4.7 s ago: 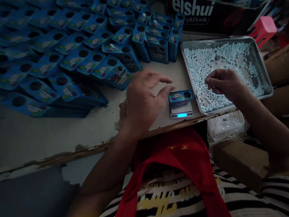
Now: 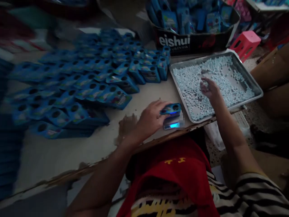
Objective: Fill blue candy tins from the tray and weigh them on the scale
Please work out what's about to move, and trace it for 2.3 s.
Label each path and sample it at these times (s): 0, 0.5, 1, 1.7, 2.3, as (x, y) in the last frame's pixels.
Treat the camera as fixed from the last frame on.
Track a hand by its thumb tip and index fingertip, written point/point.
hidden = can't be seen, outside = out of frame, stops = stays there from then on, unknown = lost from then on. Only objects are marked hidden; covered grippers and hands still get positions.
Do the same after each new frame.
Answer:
blue candy tin: (171, 111) (168, 109) (168, 109) (168, 109) (171, 88)

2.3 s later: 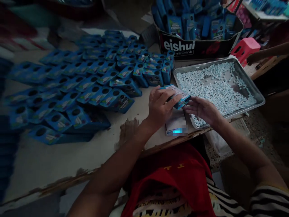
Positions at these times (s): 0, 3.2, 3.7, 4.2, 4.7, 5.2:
blue candy tin: (84, 119) (84, 119) (84, 119) (175, 115) (178, 95) (194, 94)
right hand: (193, 96)/(190, 99) (198, 110)/(200, 96) (202, 95)/(204, 95) (201, 97)/(203, 99) (199, 88)/(196, 92) (201, 93)/(197, 93)

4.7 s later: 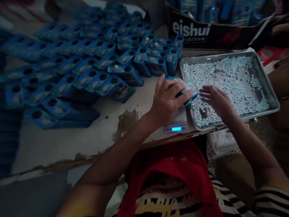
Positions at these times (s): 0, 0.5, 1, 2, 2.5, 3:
blue candy tin: (182, 92) (202, 92) (197, 88) (173, 114) (173, 114) (180, 114)
left hand: (184, 98)/(191, 95) (197, 90)/(204, 89) (193, 88)/(194, 81) (135, 119)/(127, 105) (142, 121)/(131, 104) (181, 118)/(179, 102)
right hand: (207, 85)/(202, 90) (208, 90)/(204, 90) (205, 93)/(204, 91) (199, 88)/(202, 94) (182, 103)/(187, 103) (199, 97)/(199, 94)

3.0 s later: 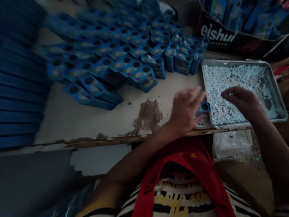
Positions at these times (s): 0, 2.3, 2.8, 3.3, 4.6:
blue candy tin: (144, 78) (144, 78) (144, 78) (144, 78) (209, 98)
left hand: (201, 112)/(203, 97) outside unknown

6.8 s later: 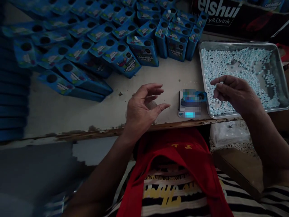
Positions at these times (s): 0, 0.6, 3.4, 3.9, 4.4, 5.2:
blue candy tin: (65, 87) (65, 87) (65, 84) (136, 91) (195, 97) (195, 97)
left hand: (169, 104)/(161, 86) (190, 104)/(184, 87) (104, 90)/(48, 71) unknown
right hand: (213, 83)/(214, 84) (218, 87)/(215, 82) unknown

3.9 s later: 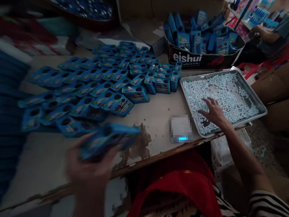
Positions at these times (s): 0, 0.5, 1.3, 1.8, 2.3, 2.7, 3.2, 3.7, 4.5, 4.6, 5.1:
blue candy tin: (128, 130) (181, 123) (181, 123) (181, 123) (185, 116) (187, 109) (178, 123) (176, 124) (178, 122) (178, 122) (176, 114)
right hand: (199, 110)/(201, 99) (204, 103)/(207, 103) (203, 104)/(206, 107) (195, 103)/(197, 106) (201, 102)/(196, 106) (195, 103)/(193, 106) (212, 102)/(210, 100) (205, 113)/(202, 111) (208, 112)/(208, 112) (206, 113)/(206, 111) (190, 116)/(187, 112)

